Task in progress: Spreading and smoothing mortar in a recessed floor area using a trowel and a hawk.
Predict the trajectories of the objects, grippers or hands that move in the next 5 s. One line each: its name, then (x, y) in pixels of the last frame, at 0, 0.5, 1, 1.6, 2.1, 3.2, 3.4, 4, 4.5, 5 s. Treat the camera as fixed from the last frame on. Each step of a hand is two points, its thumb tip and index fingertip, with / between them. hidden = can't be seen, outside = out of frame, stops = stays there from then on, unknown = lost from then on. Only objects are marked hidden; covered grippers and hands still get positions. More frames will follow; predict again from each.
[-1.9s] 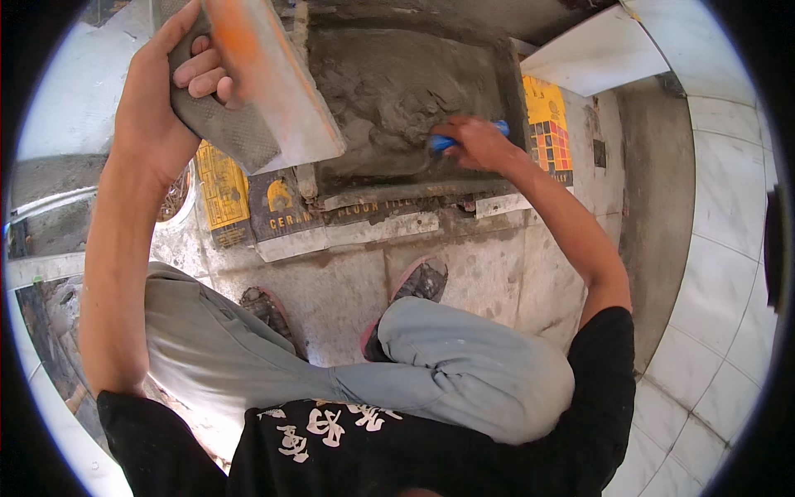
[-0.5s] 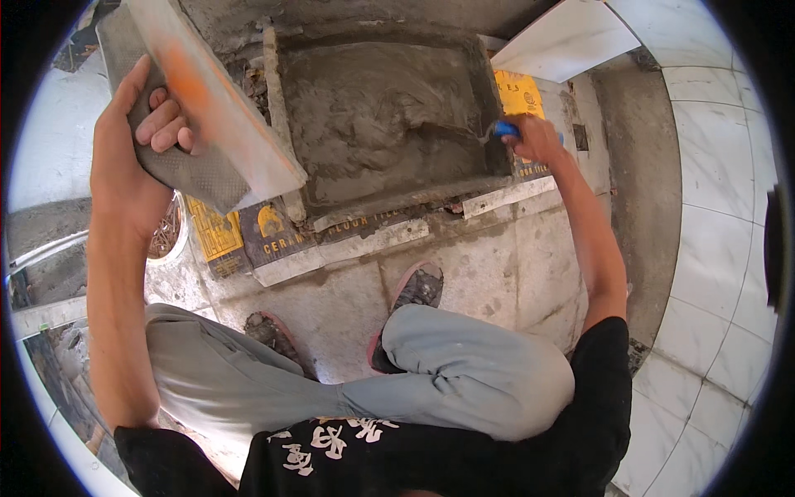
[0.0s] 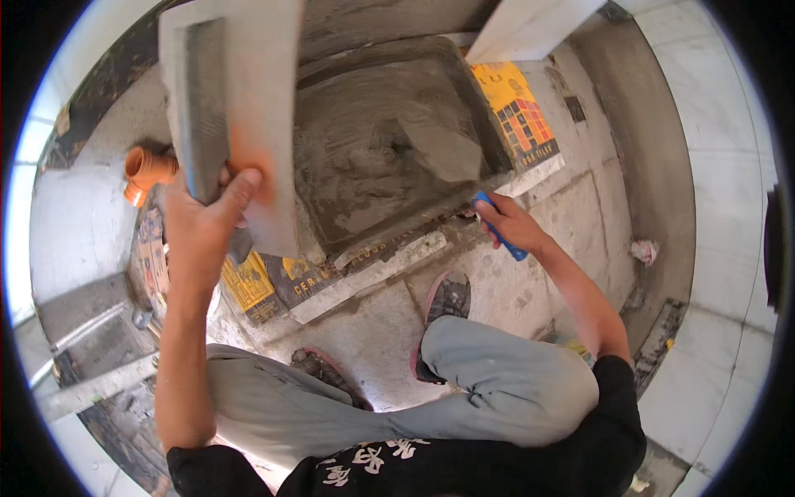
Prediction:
grey plastering hawk with orange patch: (234, 118) (417, 117) (380, 79) (417, 113) (371, 85) (264, 113) (275, 116) (287, 113) (246, 74) (195, 60)
blue-handled trowel: (477, 193) (445, 191) (471, 198) (451, 179) (483, 232) (507, 246) (430, 245) (390, 233) (403, 190) (403, 171)
left hand: (255, 176)/(235, 185) (414, 153)/(388, 136) (391, 104)/(360, 91) (414, 152)/(397, 131) (378, 111)/(355, 97) (294, 135)/(293, 117) (301, 138)/(301, 118) (307, 119)/(307, 99) (287, 81)/(273, 61) (243, 52)/(229, 48)
right hand: (476, 205)/(478, 218) (446, 210)/(457, 202) (471, 215)/(470, 222) (454, 211)/(443, 206) (492, 271)/(477, 262) (508, 274)/(513, 256) (436, 303)/(454, 277) (400, 277)/(417, 256) (386, 199)/(387, 207) (399, 159)/(388, 167)

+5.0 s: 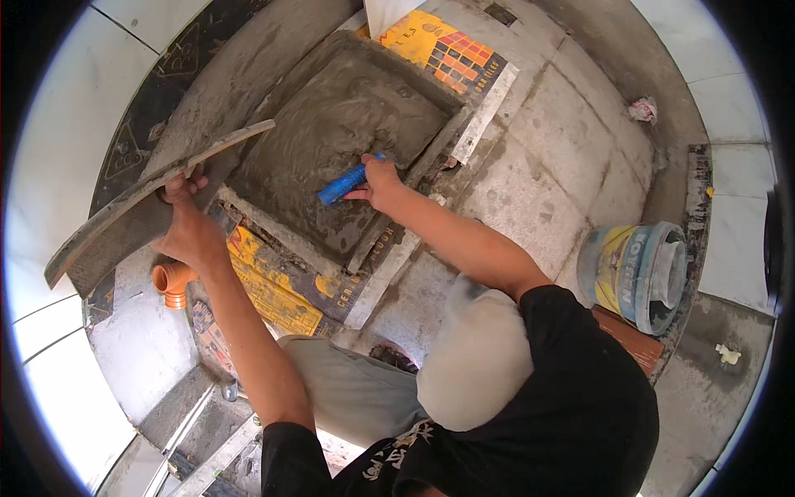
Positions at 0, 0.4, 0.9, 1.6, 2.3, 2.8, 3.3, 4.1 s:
grey plastering hawk with orange patch: (149, 196) (159, 186) (145, 200) (155, 191) (154, 188) (171, 178) (201, 146) (185, 165)
blue-handled trowel: (373, 159) (349, 174) (364, 151) (377, 136) (365, 164) (361, 174) (418, 123) (420, 86)
left hand: (175, 170)/(166, 171) (182, 164)/(175, 165) (173, 177)/(162, 179) (190, 169)/(172, 169) (187, 169)/(172, 172) (206, 158)/(195, 159) (220, 131)/(219, 143) (212, 155)/(208, 162)
right hand: (362, 152)/(359, 162) (333, 177)/(331, 183) (348, 155)/(349, 160) (371, 133)/(368, 142) (352, 164)/(351, 172) (357, 185)/(365, 190) (425, 142)/(438, 128) (428, 97)/(430, 84)

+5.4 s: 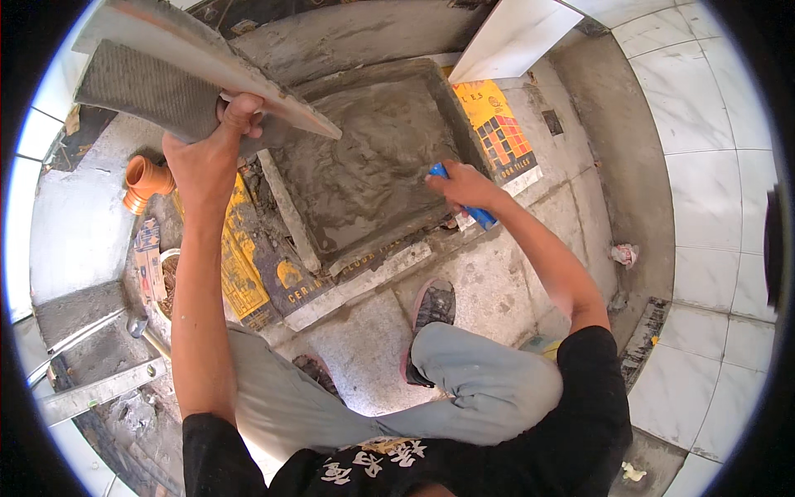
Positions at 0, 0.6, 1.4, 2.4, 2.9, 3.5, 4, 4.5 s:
grey plastering hawk with orange patch: (199, 77) (222, 68) (199, 159) (214, 155) (215, 160) (211, 161) (229, 143) (225, 145)
blue-handled trowel: (435, 169) (431, 144) (415, 148) (420, 145) (409, 174) (398, 154) (417, 168) (430, 166)
left hand: (252, 95)/(240, 102) (253, 88)/(241, 95) (206, 152)/(219, 166) (223, 152)/(227, 175) (228, 163)/(233, 181) (226, 167)/(229, 190) (241, 156)/(240, 172) (234, 156)/(232, 178)
right hand: (429, 183)/(442, 179) (428, 149)/(447, 152) (409, 153)/(421, 162) (413, 155)/(431, 152) (398, 172)/(410, 203) (387, 158)/(405, 182) (413, 178)/(434, 174) (427, 173)/(445, 176)

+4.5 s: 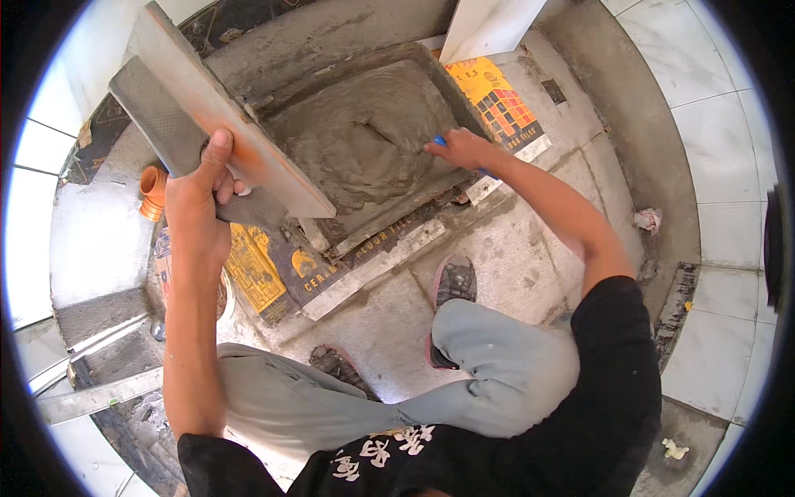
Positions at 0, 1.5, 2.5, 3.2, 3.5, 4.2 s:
grey plastering hawk with orange patch: (217, 122) (227, 120) (281, 80) (337, 93) (330, 90) (379, 103)
blue-handled trowel: (431, 143) (424, 161) (439, 152) (461, 162) (489, 170) (434, 151)
left hand: (226, 131)/(226, 151) (236, 128)/(241, 144) (293, 116)/(263, 124) (344, 115)/(326, 105) (338, 113)/(322, 98) (376, 132)/(364, 116)
right hand: (429, 150)/(448, 152) (424, 174)/(441, 162) (457, 171)/(463, 157) (484, 188)/(490, 170) (494, 200)/(502, 200) (434, 164)/(429, 173)

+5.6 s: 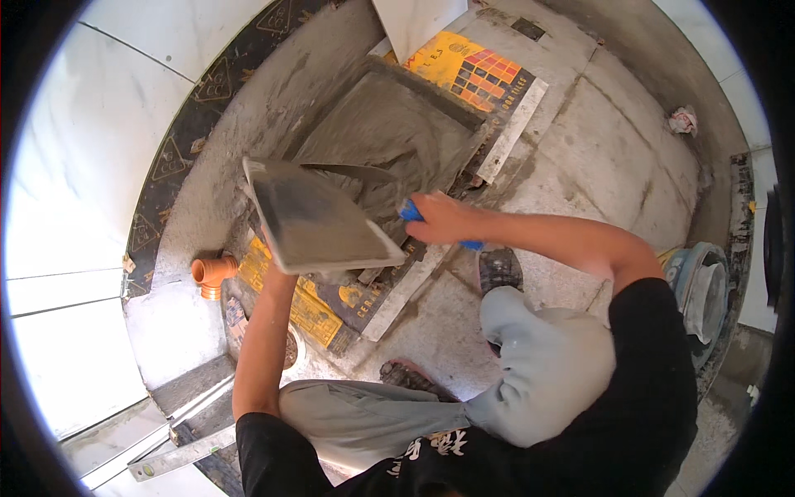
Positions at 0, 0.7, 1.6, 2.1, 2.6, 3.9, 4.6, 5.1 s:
grey plastering hawk with orange patch: (313, 221) (218, 241) (186, 252) (185, 259) (174, 255) (183, 279) (177, 285) (174, 269)
blue-handled trowel: (402, 204) (435, 123) (404, 158) (417, 100) (389, 133) (408, 173) (409, 138) (391, 177)
left hand: (293, 211)/(285, 195) (215, 236)/(231, 236) (187, 253)/(202, 257) (188, 261)/(203, 263) (180, 259)/(196, 262) (176, 279)/(189, 276) (171, 282)/(184, 280) (181, 271)/(192, 274)
right hand: (415, 227)/(419, 209) (438, 136)/(451, 132) (411, 177)/(425, 169) (412, 115)/(431, 115) (396, 144)/(419, 142) (387, 175)/(392, 178) (401, 154)/(405, 157) (397, 194)/(413, 195)

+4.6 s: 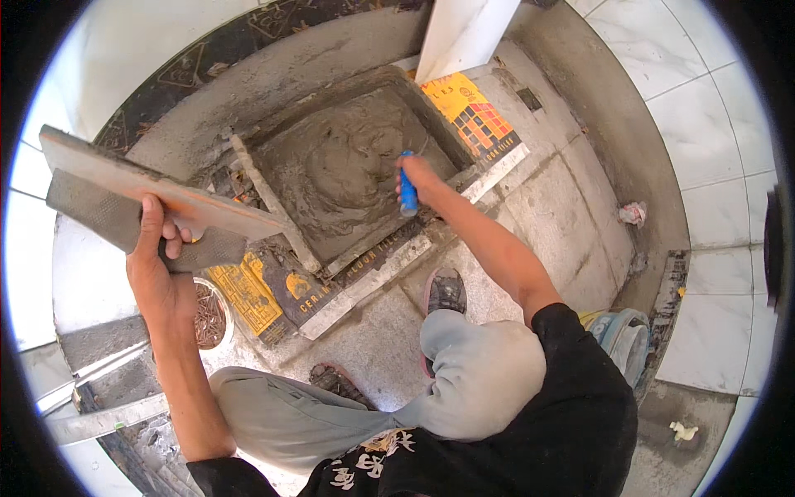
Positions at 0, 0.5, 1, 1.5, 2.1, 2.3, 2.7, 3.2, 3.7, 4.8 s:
grey plastering hawk with orange patch: (152, 205) (157, 183) (152, 187) (157, 191) (149, 187) (142, 205) (171, 187) (173, 190) (177, 184) (167, 181)
blue-handled trowel: (406, 154) (383, 182) (396, 175) (422, 141) (365, 168) (404, 148) (353, 165) (386, 196) (367, 187) (434, 128)
left hand: (146, 198)/(161, 202) (165, 189)/(174, 198) (158, 190)/(171, 204) (167, 190)/(176, 201) (152, 188)/(161, 196) (145, 205)/(155, 211) (163, 184)/(172, 187) (166, 183)/(175, 187) (169, 177)/(181, 185) (169, 180)/(181, 192)
right hand: (394, 165)/(394, 169) (384, 199)/(396, 205) (404, 187)/(418, 182) (418, 149)/(446, 142) (364, 182)/(388, 170) (400, 160)/(424, 150) (353, 180)/(377, 176) (391, 213)/(412, 203) (366, 200)/(393, 196) (426, 135)/(446, 132)

